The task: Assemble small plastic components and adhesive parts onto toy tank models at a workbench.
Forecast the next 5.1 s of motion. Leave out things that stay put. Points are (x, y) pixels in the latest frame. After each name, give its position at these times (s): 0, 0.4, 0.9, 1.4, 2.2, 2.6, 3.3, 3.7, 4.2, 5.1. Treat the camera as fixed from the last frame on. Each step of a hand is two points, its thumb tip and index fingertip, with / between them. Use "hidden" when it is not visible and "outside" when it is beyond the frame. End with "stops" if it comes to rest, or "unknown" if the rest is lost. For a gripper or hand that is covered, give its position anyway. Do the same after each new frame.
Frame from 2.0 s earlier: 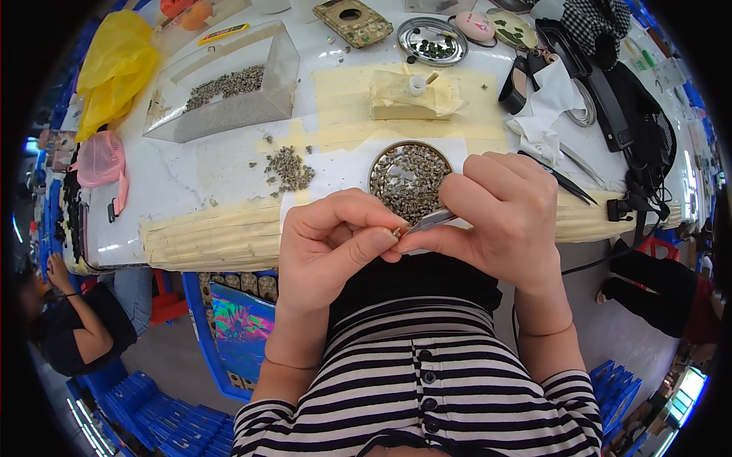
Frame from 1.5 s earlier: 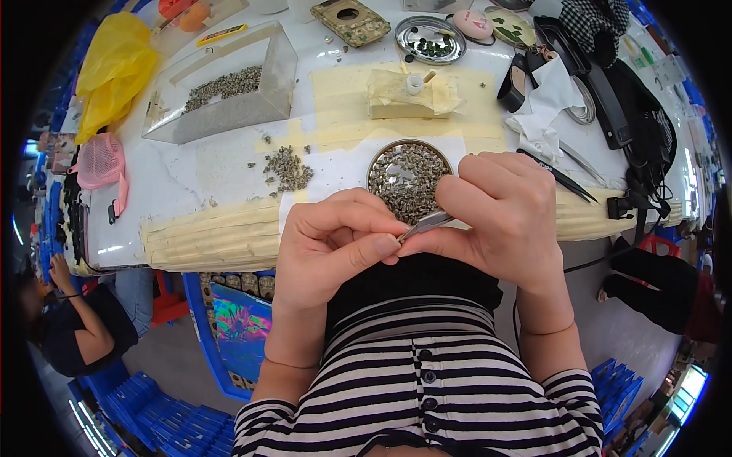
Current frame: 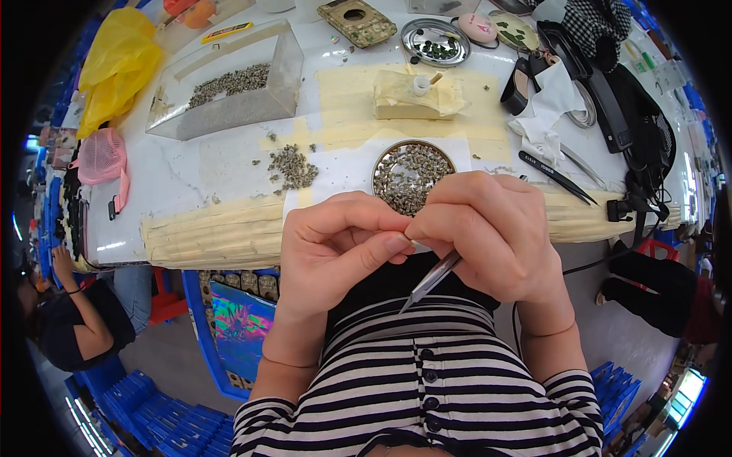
silver craft knife: (437, 274) (447, 201) (431, 215) (431, 213) (433, 217) (433, 216) (448, 194) (431, 190) (424, 187) (553, 163)
tiny grey plastic part: (411, 240) (396, 216) (401, 229) (400, 227) (403, 234) (403, 232) (410, 208) (390, 197) (391, 196) (376, 204)
left hand: (397, 238)/(404, 223) (384, 225)/(386, 208) (391, 234)/(389, 216) (390, 230)/(392, 213) (394, 233)/(397, 216) (393, 233)/(396, 217) (398, 217)/(397, 198) (385, 210)/(380, 188) (385, 208)/(381, 186) (369, 211)/(367, 197)
right hand: (427, 243)/(426, 221) (403, 257)/(440, 200) (393, 252)/(443, 218) (392, 248)/(445, 219) (396, 254)/(453, 222) (396, 249)/(460, 219) (403, 228)/(466, 204) (391, 228)/(441, 190) (381, 222)/(441, 197) (501, 171)/(508, 159)

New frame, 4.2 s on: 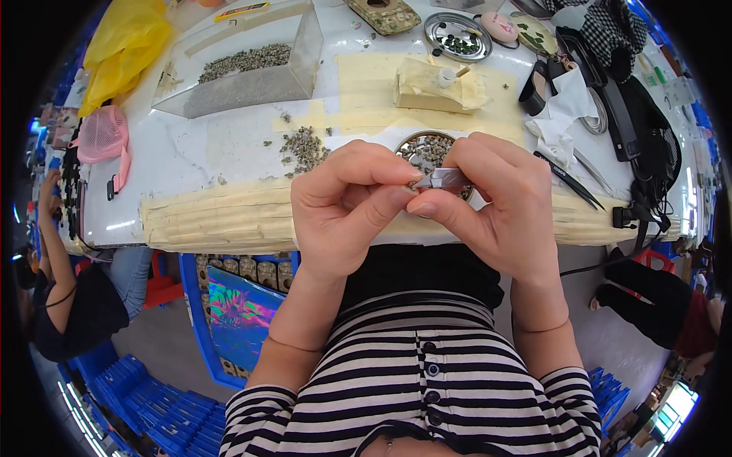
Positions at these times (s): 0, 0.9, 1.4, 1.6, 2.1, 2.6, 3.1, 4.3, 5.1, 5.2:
silver craft knife: (447, 178) (567, 159) stops
tiny grey plastic part: (413, 185) (394, 193) (413, 193) (436, 188) hidden hidden hidden hidden hidden hidden
tiny grey plastic part: hidden hidden hidden hidden hidden hidden (315, 138) (444, 160) stops
left hand: (405, 197)/(404, 174) (387, 199)/(386, 184) (408, 200)/(404, 180) (425, 197)/(429, 176) (478, 176)/(490, 164) (410, 150)/(408, 137) (305, 142)/(299, 133) (428, 177)/(432, 156) (429, 174)/(435, 148) (429, 175)/(438, 148)
right hand: (401, 210)/(461, 190) (515, 169)/(523, 158) (493, 159)/(502, 152) (501, 157)/(511, 153) (544, 137)/(551, 138) (546, 144)/(554, 145) (551, 141)/(554, 140) (443, 170)/(448, 144) (450, 169)/(442, 157) (453, 169)/(442, 159)

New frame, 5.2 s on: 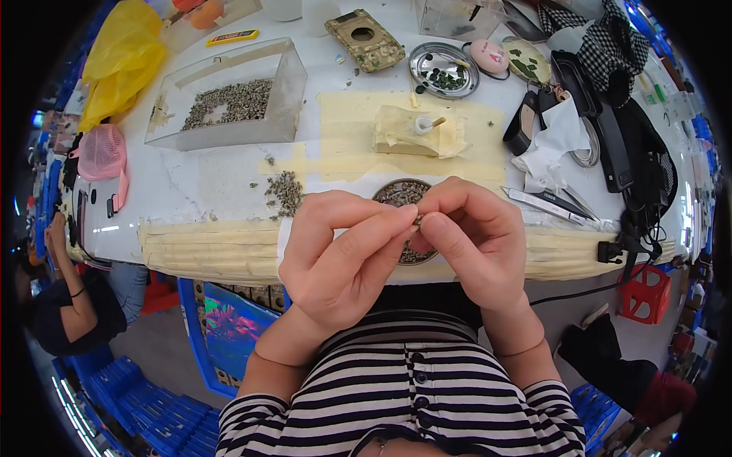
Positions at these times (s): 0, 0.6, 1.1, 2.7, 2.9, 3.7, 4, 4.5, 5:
tiny grey plastic part: hidden hidden hidden hidden hidden hidden hidden (269, 158) (404, 236)
left hand: (401, 227)/(406, 208) (405, 236)/(404, 206) (403, 230)/(402, 208) (395, 226)/(393, 210) (397, 228)/(395, 213) (364, 211)/(367, 197) (251, 163)/(249, 154) (267, 167)/(262, 159) (397, 250)/(379, 225)
right hand: (422, 225)/(413, 214) (423, 215)/(431, 204) (423, 213)/(428, 208) (418, 231)/(414, 207) (417, 231)/(415, 206) (453, 218)/(452, 196) (459, 213)/(459, 192) (449, 217)/(452, 199) (412, 235)/(414, 222)

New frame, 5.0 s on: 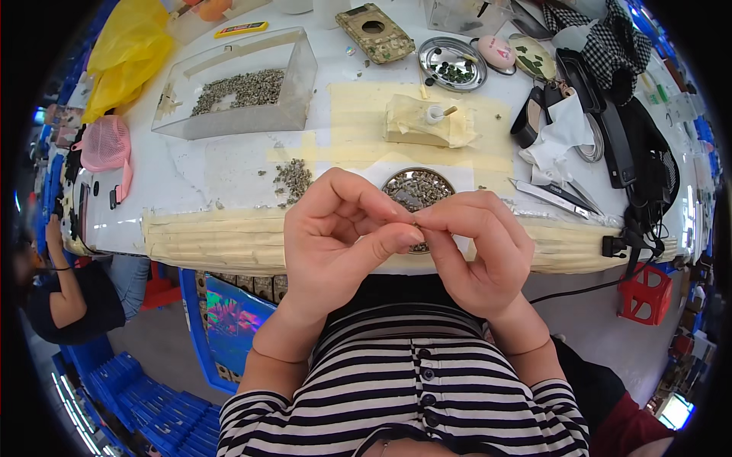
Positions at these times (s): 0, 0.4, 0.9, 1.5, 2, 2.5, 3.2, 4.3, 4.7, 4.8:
tiny grey plastic part: (415, 223) (422, 218) (424, 217) (417, 214) (424, 216) (424, 217) (421, 220) (403, 213) (417, 230) (417, 230)
left hand: (408, 236)/(390, 210) (411, 236)/(413, 212) (411, 228)/(416, 208) (402, 224)/(410, 211) (408, 226)/(416, 208) (406, 225)/(413, 209) (404, 227)/(412, 210) (388, 224)/(394, 210) (395, 239)/(410, 223) (396, 239)/(411, 223)
right hand: (422, 222)/(426, 208) (429, 218)/(433, 205) (428, 227)/(425, 209) (435, 225)/(436, 207) (430, 224)/(426, 209) (430, 225)/(429, 209) (427, 227)/(424, 216) (427, 226)/(419, 211) (421, 237)/(414, 225) (421, 236)/(416, 224)

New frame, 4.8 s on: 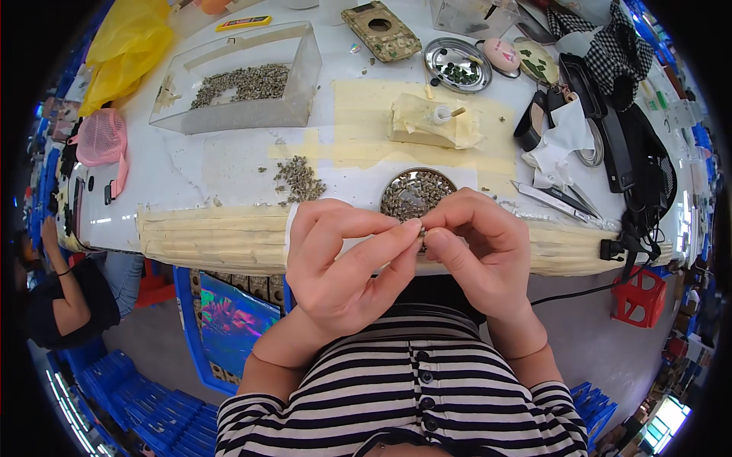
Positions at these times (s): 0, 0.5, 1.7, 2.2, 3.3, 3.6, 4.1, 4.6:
tiny grey plastic part: hidden hidden (281, 188) (281, 197) (394, 222) (389, 215) (402, 214) (400, 208)
left hand: (400, 240)/(417, 224) (405, 235)/(416, 222) (271, 205)/(267, 196) (273, 208)/(268, 200) (381, 228)/(380, 210) (380, 221)/(378, 206) (388, 224)/(390, 207) (391, 217)/(387, 198)
right hand: (426, 237)/(421, 225) (439, 222)/(436, 210) (440, 238)/(435, 225) (433, 239)/(429, 227) (403, 226)/(400, 218) (408, 229)/(398, 212) (420, 219)/(415, 207) (418, 223)/(412, 201)

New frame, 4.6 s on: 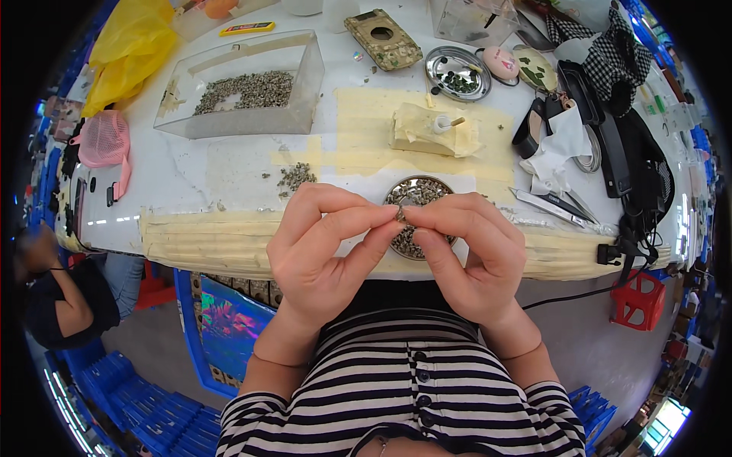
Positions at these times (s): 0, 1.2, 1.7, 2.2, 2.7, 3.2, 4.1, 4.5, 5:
tiny grey plastic part: (400, 215) (415, 219) (412, 226) (410, 180) (410, 185) (410, 186) (409, 188) stops
glue needle with wooden handle: (456, 121) (456, 121) (456, 121) (456, 121) (466, 164) (474, 153) (487, 136) (456, 124) (456, 124)
left hand: (392, 224)/(388, 206) (394, 227)/(402, 214) (402, 234)/(399, 219) (399, 191)/(397, 176) (395, 195)/(392, 179) unknown
right hand: (418, 230)/(412, 208) (422, 222)/(423, 212) (426, 223)/(420, 213) (464, 134)/(472, 118) (463, 160)/(469, 159) unknown

